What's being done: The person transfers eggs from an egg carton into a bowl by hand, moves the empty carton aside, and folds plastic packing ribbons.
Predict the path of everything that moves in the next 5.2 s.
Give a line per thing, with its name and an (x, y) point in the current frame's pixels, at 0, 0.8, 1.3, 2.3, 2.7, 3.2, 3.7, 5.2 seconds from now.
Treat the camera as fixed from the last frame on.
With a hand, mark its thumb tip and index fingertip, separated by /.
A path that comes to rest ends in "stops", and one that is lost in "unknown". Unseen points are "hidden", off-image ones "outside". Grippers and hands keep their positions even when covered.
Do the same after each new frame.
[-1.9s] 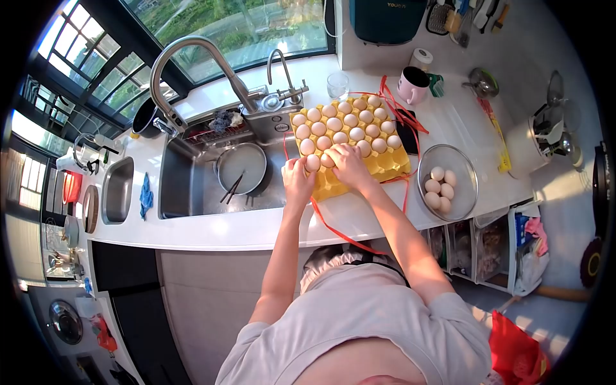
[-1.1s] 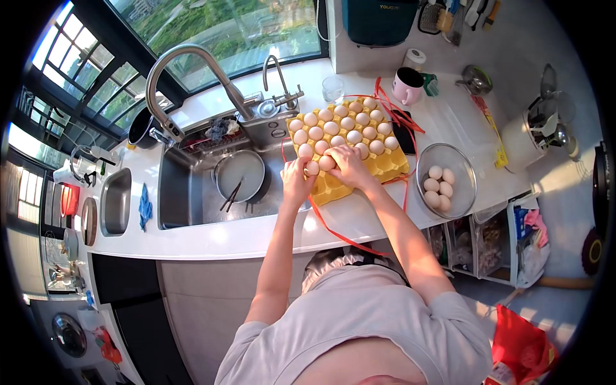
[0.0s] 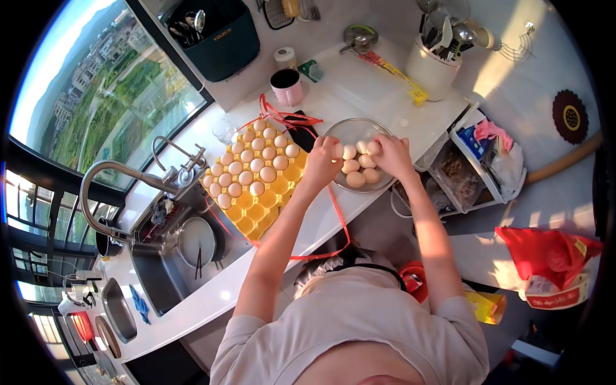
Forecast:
pale egg: (257, 189) (257, 189) (252, 187) (255, 185) (304, 158) (339, 156) (338, 156) hidden
pale egg: (269, 174) (269, 174) (267, 173) (267, 170) (328, 143) (362, 150) (359, 151) hidden
left hand: (339, 159)/(336, 140) (340, 161)/(340, 147) (263, 188)/(254, 180) (262, 189)/(250, 183) (309, 166)/(300, 152) (342, 175)/(337, 165) (340, 174)/(334, 168) (281, 165)/(272, 159)
right hand: (375, 156)/(376, 142) (366, 147)/(364, 137) (274, 179)/(265, 168) (269, 175)/(258, 165) (328, 152)/(327, 133) (362, 158)/(361, 143) (361, 158)/(360, 143) (294, 151)/(286, 147)

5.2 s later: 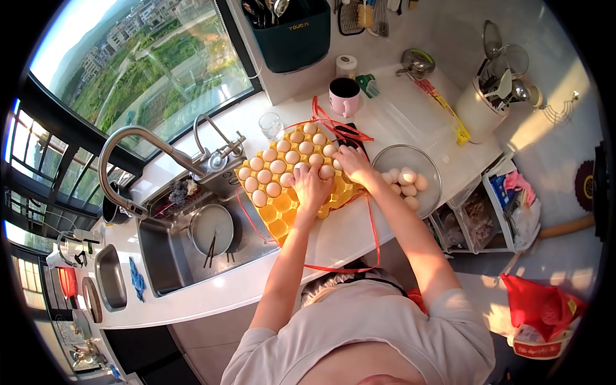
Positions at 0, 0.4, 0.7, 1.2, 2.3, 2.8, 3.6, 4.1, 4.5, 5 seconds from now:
pale egg: (326, 172) (336, 167) (378, 163) (396, 167) hidden hidden hidden hidden hidden hidden
pale egg: (340, 163) (351, 156) (398, 154) (404, 161) hidden hidden hidden hidden hidden hidden
pale egg: (259, 198) (259, 198) (259, 198) (259, 198) (259, 198) (259, 198) (258, 196) (379, 187) (408, 191) (413, 191)
pale egg: (273, 190) (273, 190) (273, 190) (273, 190) (273, 190) (272, 190) (278, 185) (408, 184) (425, 193) (423, 195)
left hand: (328, 176)/(320, 167) (341, 174)/(329, 164) (381, 171)/(372, 157) (398, 172)/(389, 162) (335, 176)/(325, 166) (262, 202)/(252, 193) (262, 202)/(252, 190) (382, 194)/(376, 177) (406, 198)/(409, 181) (408, 197)/(413, 185)
right hand: (342, 164)/(335, 158) (355, 166)/(352, 149) (397, 162)/(401, 147) (401, 166)/(406, 157) (347, 160)/(346, 148) (278, 196)/(267, 184) (281, 194)/(278, 178) (405, 193)/(414, 179) (426, 201)/(430, 189) (427, 200)/(427, 191)

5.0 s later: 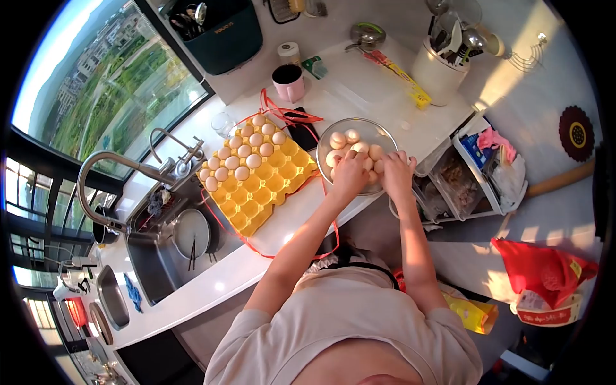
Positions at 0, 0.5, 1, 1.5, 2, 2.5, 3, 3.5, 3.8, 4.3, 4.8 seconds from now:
pale egg: (242, 173) (242, 173) (241, 173) (240, 171) (299, 150) (345, 154) (346, 159) hidden hidden hidden hidden
pale egg: (253, 161) (253, 161) (252, 161) (252, 160) (325, 132) (371, 134) stops
pale egg: (266, 149) (266, 149) (266, 149) (266, 149) (266, 149) (266, 149) (266, 149) (266, 149) (266, 149) (266, 149) (285, 141)
pale egg: (278, 138) (278, 138) (278, 138) (278, 138) (278, 138) (278, 138) (278, 138) (278, 138) (278, 138) (278, 138) (301, 126)
left hand: (362, 171)/(365, 157) (302, 170)/(297, 159) (244, 179)/(232, 171) (245, 177)/(235, 169) (303, 157)/(293, 145) (350, 164)/(343, 148) (350, 171)/(343, 152) (302, 163)/(297, 153) (263, 160)/(257, 153) (269, 155)/(260, 148) (288, 147)/(278, 141)
right hand: (385, 170)/(383, 161) (308, 155)/(304, 144) (257, 164)/(245, 157) (255, 164)/(245, 153) (324, 139)/(327, 123) (372, 142)/(373, 127) (370, 141)/(367, 126) (338, 133)/(328, 118) (284, 142)/(275, 134) (280, 139)/(276, 135) (306, 134)/(303, 116)

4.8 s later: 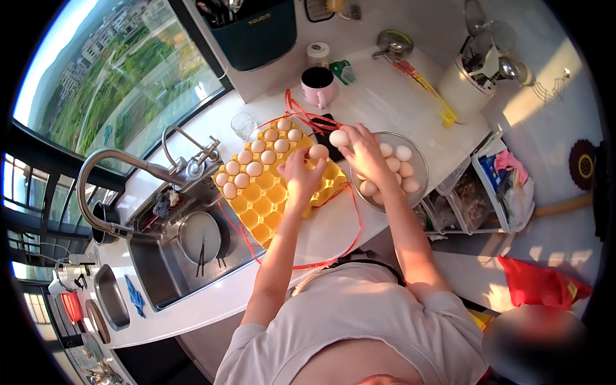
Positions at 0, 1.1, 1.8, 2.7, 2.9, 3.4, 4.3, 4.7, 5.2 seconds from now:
pale egg: (319, 153) (392, 201) hidden hidden hidden hidden hidden hidden hidden
pale egg: (339, 139) (406, 199) hidden hidden hidden hidden hidden hidden hidden
pale egg: (230, 191) (230, 191) (230, 191) (229, 190) (228, 190) (240, 181) (413, 178) (412, 177) hidden
pale egg: (242, 180) (242, 180) (242, 180) (241, 181) (243, 181) (254, 172) (419, 166) (419, 166) hidden
left hand: (323, 160)/(311, 152) (392, 212)/(389, 196) (367, 205)/(364, 190) (232, 195)/(223, 187) (231, 195)/(221, 187) (248, 187)/(234, 181) (416, 186)/(410, 171) (414, 186)/(408, 172) (384, 182)/(378, 167)
right hand: (344, 148)/(342, 129) (410, 204)/(409, 193) (370, 178)/(367, 165) (244, 180)/(235, 177) (246, 183)/(236, 175) (259, 181)/(252, 164) (421, 176)/(423, 159) (423, 176)/(423, 159) (402, 159)/(394, 140)

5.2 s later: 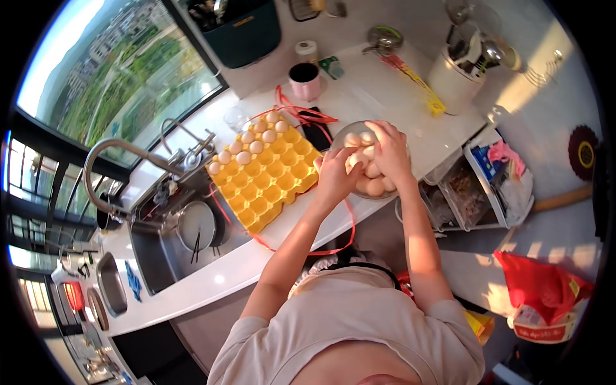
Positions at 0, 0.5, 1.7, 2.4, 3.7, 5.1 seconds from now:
pale egg: (244, 158) (244, 158) (267, 140) (363, 141) hidden hidden
pale egg: (256, 147) (256, 147) (292, 127) (379, 131) hidden hidden
pale egg: (269, 137) (269, 137) (269, 137) (269, 137) (269, 137) (327, 143)
pale egg: (281, 126) (281, 126) (281, 126) (281, 126) (281, 127) (355, 128)
left hand: (360, 166)/(354, 151) (256, 167)/(250, 160) (273, 144)/(261, 138) (367, 148)/(359, 136) (269, 149)/(262, 145) (331, 152)/(321, 138)
right hand: (377, 143)/(368, 125) (269, 153)/(259, 143) (293, 135)/(290, 117) (381, 138)/(381, 124) (283, 132)/(278, 122) (353, 131)/(359, 120)

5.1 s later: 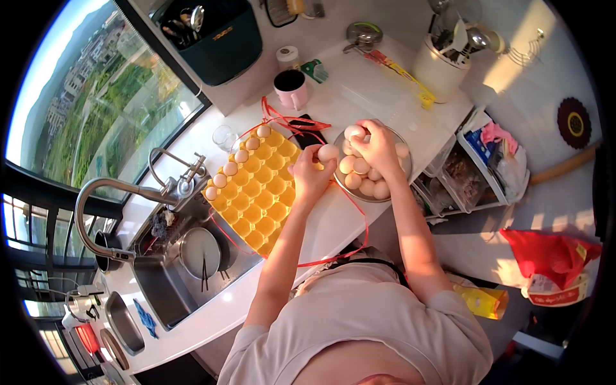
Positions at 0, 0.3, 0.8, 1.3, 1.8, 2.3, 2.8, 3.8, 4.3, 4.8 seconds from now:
pale egg: (328, 153) (342, 155) (341, 153) (339, 153) (339, 153) hidden hidden hidden hidden hidden
pale egg: (354, 134) (366, 149) (354, 166) (342, 169) (342, 169) hidden hidden hidden hidden hidden
pale egg: (212, 193) (212, 193) (212, 193) (212, 193) (212, 193) (212, 193) (210, 192) (363, 129) stops
pale egg: (219, 180) (219, 180) (219, 180) (219, 180) (219, 180) (219, 181) (216, 180) (390, 146) (382, 143) (381, 141)
left hand: (333, 161)/(321, 149) (347, 162)/(336, 150) (340, 164)/(334, 147) (313, 175)/(307, 164) (252, 188)/(245, 180) (215, 199)/(206, 190) (215, 199)/(204, 191) (367, 139)/(356, 126) (364, 136)/(352, 131) (363, 136)/(353, 118)
right hand: (354, 138)/(358, 125) (367, 155)/(369, 139) (356, 175)/(354, 158) (345, 176)/(341, 166) (266, 177)/(257, 167) (223, 180)/(213, 178) (219, 183)/(210, 175) (391, 155)/(389, 139) (384, 152)/(383, 137) (380, 151)/(384, 131)

